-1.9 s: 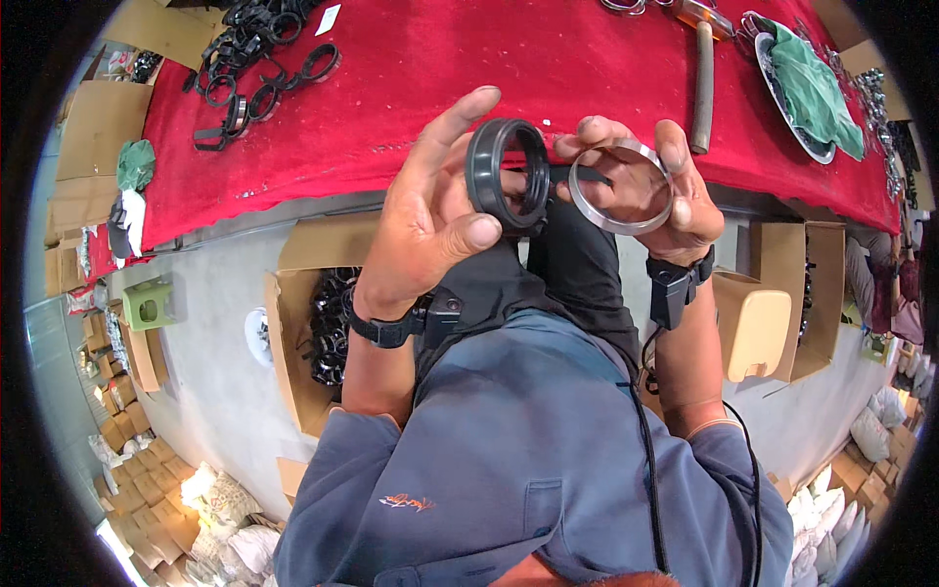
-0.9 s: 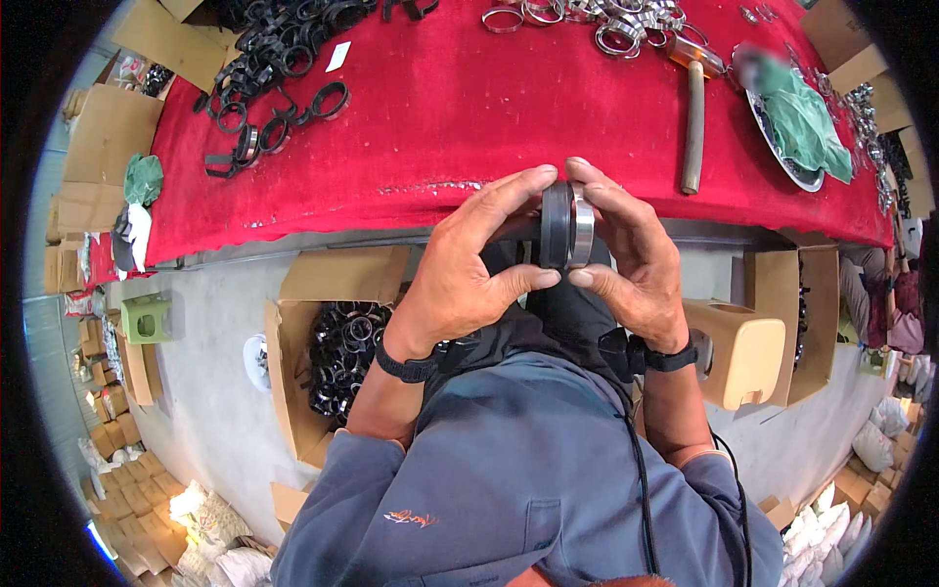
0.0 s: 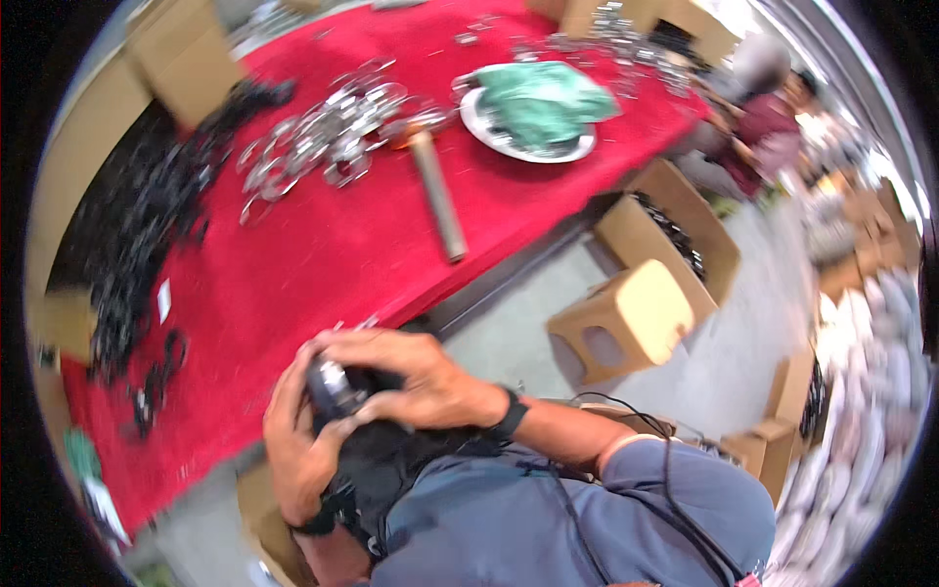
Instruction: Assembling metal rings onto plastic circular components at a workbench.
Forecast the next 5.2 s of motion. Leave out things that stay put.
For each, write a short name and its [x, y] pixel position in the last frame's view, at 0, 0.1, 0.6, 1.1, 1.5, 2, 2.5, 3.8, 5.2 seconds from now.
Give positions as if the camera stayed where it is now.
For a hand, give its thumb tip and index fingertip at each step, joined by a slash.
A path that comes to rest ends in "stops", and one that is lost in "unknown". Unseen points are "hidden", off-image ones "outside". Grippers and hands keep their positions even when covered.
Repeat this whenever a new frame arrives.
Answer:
black plastic ring with handle: [326, 390] [316, 377] [345, 350] [401, 356] [383, 347] hidden hidden [456, 317] [159, 366]
shiny metal ring: [339, 387] [336, 376] [355, 347] [406, 358] hidden hidden hidden [453, 321] hidden
left hand: [352, 418]/[311, 345] [345, 419]/[305, 343] [368, 369]/[338, 320] [404, 380]/[386, 338] [412, 337]/[385, 342] [380, 309]/[376, 332] [385, 296]/[384, 325] [458, 346]/[434, 318] [106, 346]/[104, 352]
right hand: [369, 416]/[332, 350] [366, 412]/[336, 343] [386, 383]/[368, 327] [419, 356]/[399, 327] [400, 315]/[403, 323] [393, 285]/[415, 314] [389, 275]/[411, 306] [460, 246]/[465, 290] [392, 265]/[391, 286]

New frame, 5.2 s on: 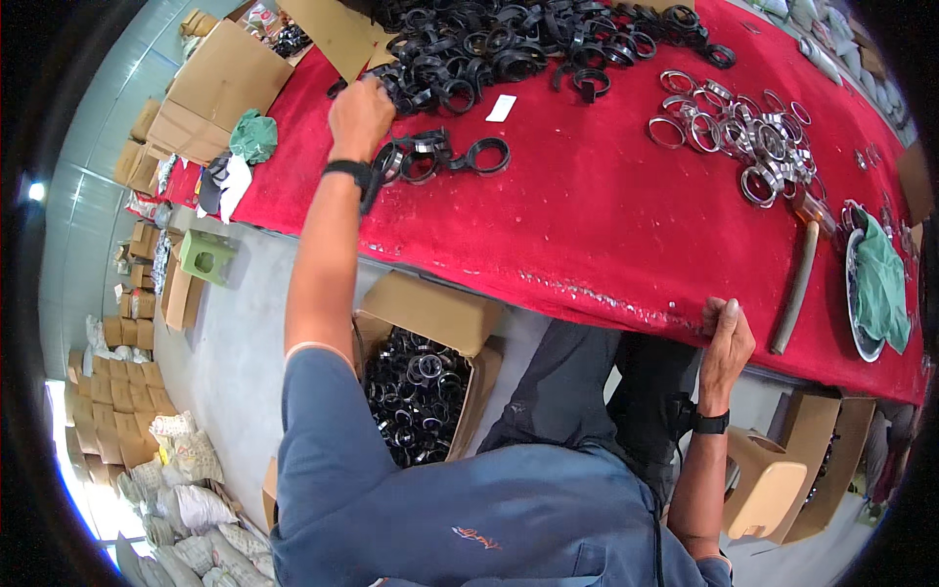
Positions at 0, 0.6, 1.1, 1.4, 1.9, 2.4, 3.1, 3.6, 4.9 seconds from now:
black plastic ring with handle: [425, 147] [425, 147] [425, 147] [425, 147] [477, 130] [460, 135] stops
black plastic ring with handle: hidden hidden hidden hidden hidden [420, 97] [464, 83] [494, 78] [604, 109]
bunch of black plastic rings: [425, 81] [450, 75] [598, 65] [589, 57] stops
left hand: [385, 88]/[374, 89] [433, 104]/[400, 66] [579, 46]/[539, 31] [514, 25]/[501, 24] [487, 139]/[485, 122] [403, 89]/[389, 65] [462, 103]/[464, 75] [495, 77]/[500, 55] [582, 96]/[586, 74]
right hand: [734, 299]/[708, 306] [700, 300]/[702, 318] [694, 296]/[698, 313] [697, 298]/[701, 316] [699, 291]/[702, 310] [708, 299]/[710, 317] [704, 299]/[706, 318] [699, 294]/[701, 314] [661, 156]/[655, 135]

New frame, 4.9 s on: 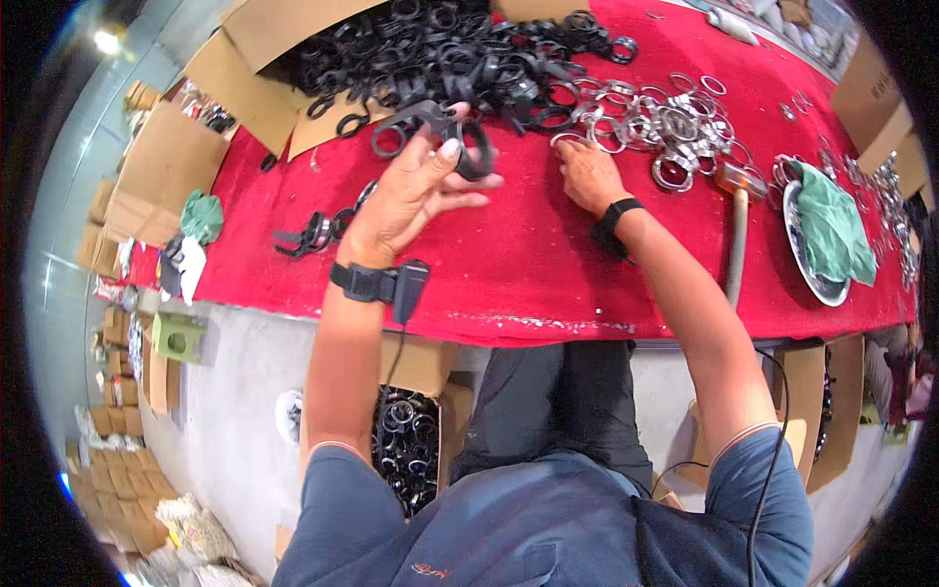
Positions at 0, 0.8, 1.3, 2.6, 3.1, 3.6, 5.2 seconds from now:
black plastic ring with handle: [469, 150] [465, 315] [502, 357] [583, 361] [598, 365] [611, 369] [649, 371]
shiny metal ring: [568, 145] [632, 238] [659, 278] [657, 346] [666, 344] [643, 367] [636, 369]
left hand: [450, 142]/[463, 115] [417, 295]/[462, 249] [481, 348]/[487, 273] [555, 345]/[568, 296] [581, 356]/[584, 312] [602, 374]/[603, 314] [624, 357]/[624, 341]
right hand: [568, 167]/[558, 148] [642, 226]/[654, 208] [700, 291]/[656, 225] [712, 325]/[665, 308] [708, 320]/[660, 319] [631, 400]/[660, 326] [684, 318]/[657, 338]

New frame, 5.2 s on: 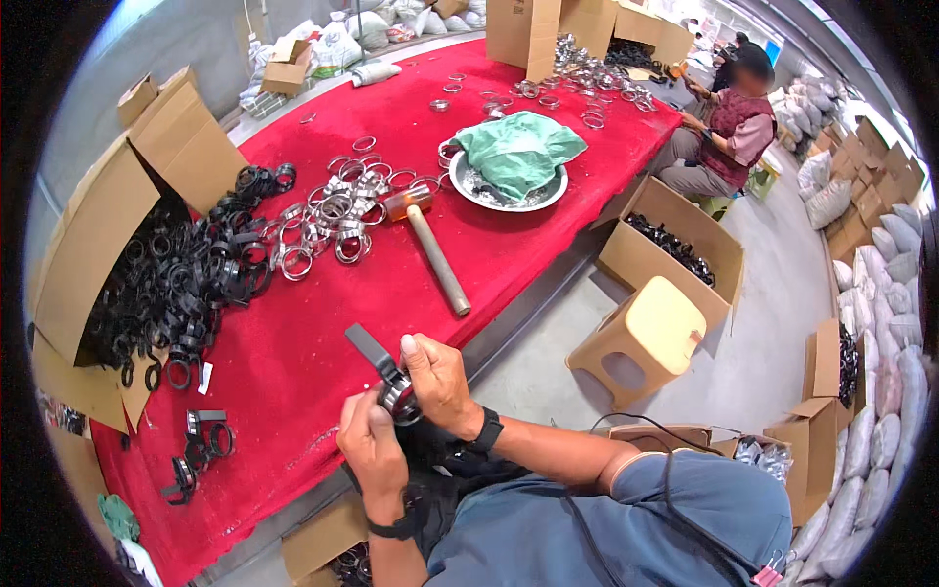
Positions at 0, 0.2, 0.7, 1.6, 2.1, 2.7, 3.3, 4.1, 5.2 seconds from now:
black plastic ring with handle: [396, 398] [374, 391] [378, 375] [432, 343] [452, 326] [423, 370] [424, 376] [409, 392] [239, 434]
shiny metal ring: [403, 402] [375, 394] [377, 378] [438, 343] [460, 324] hidden hidden [413, 391] [240, 435]
left hand: [379, 403]/[386, 391] [334, 386]/[364, 390] [343, 368]/[366, 378] [439, 361]/[412, 341] [453, 370]/[422, 347] [431, 383]/[426, 362] [434, 389]/[430, 369] [421, 402]/[408, 381] [239, 455]/[228, 428]
right hand: [402, 341]/[410, 368] [387, 344]/[399, 366] [392, 314]/[404, 347] [443, 272]/[439, 317] [455, 292]/[441, 305] [417, 329]/[438, 343] [416, 322]/[439, 349] [402, 322]/[425, 359] [395, 301]/[413, 314]

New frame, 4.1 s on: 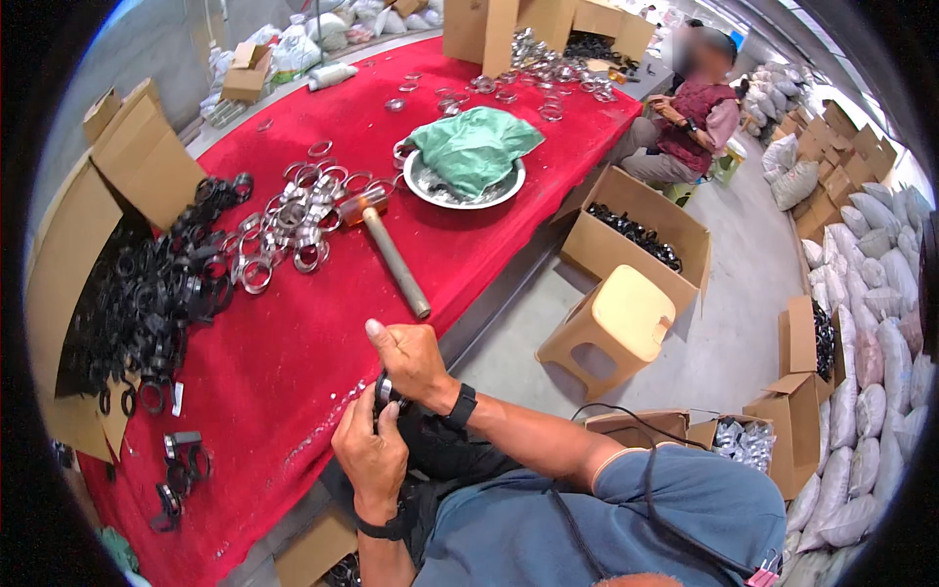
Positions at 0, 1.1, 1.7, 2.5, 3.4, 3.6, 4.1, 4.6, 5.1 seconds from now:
black plastic ring with handle: [381, 393] [216, 444] stops
shiny metal ring: [386, 392] [218, 445] stops
black plastic ring with handle: [151, 396] [151, 396] [165, 375] [146, 370] [287, 332] [294, 342] [267, 353] [281, 358] [282, 350]
shiny metal ring: [255, 274] [255, 274] [277, 256] [294, 284] [303, 326] [312, 339] [362, 319] [363, 330] [362, 337]
shiny metal ring: hidden hidden hidden hidden [295, 327] [301, 336] [274, 348] hidden hidden
left hand: [393, 403]/[379, 382] [219, 465]/[206, 438] [167, 371]/[155, 364] [139, 360]/[148, 362] [308, 346]/[296, 341] [314, 354]/[302, 349] [284, 363]/[269, 359] [294, 370]/[282, 368] [295, 359]/[268, 335]
right hand: [370, 321]/[395, 358] [364, 299]/[383, 312] [283, 273]/[284, 271] [292, 285]/[300, 292] [299, 330]/[307, 337] [304, 336]/[314, 343] [353, 334]/[363, 324] [357, 324]/[357, 299] [375, 327]/[371, 310]

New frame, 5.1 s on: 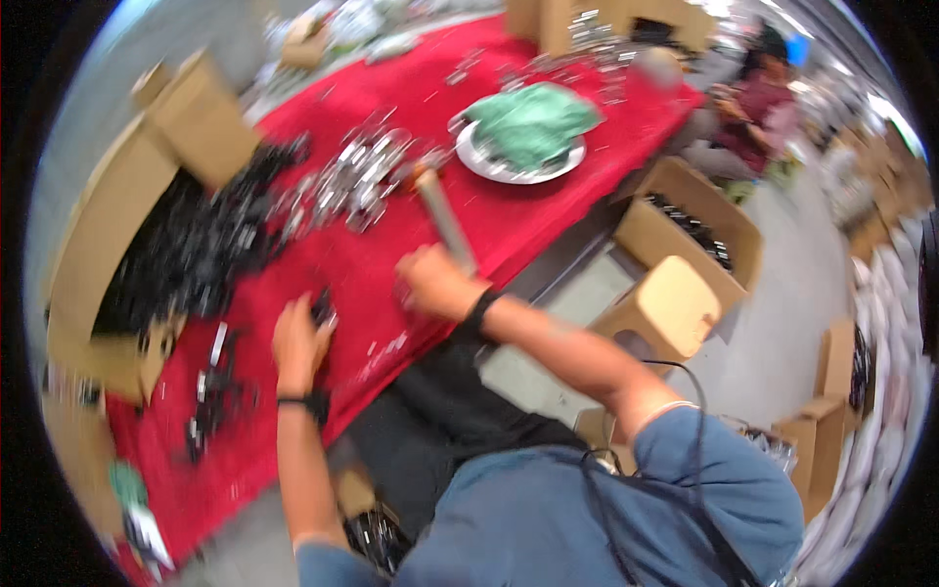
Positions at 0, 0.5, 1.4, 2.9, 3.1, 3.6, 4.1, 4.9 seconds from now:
black plastic ring with handle: [320, 311] [326, 304] [296, 310] [378, 350] [389, 352] stops
shiny metal ring: [401, 296] [410, 297] [432, 308] [418, 329] [400, 342] stops
left hand: [332, 321]/[307, 296] [334, 319]/[314, 297] [290, 317]/[285, 275] [392, 375]/[359, 322] [401, 382]/[366, 325] [407, 389]/[367, 329] stops
right hand: [412, 294]/[410, 278] [447, 275]/[385, 254] [492, 284]/[411, 251] [428, 351]/[409, 289] [413, 370]/[388, 309] [412, 380]/[384, 317] stops

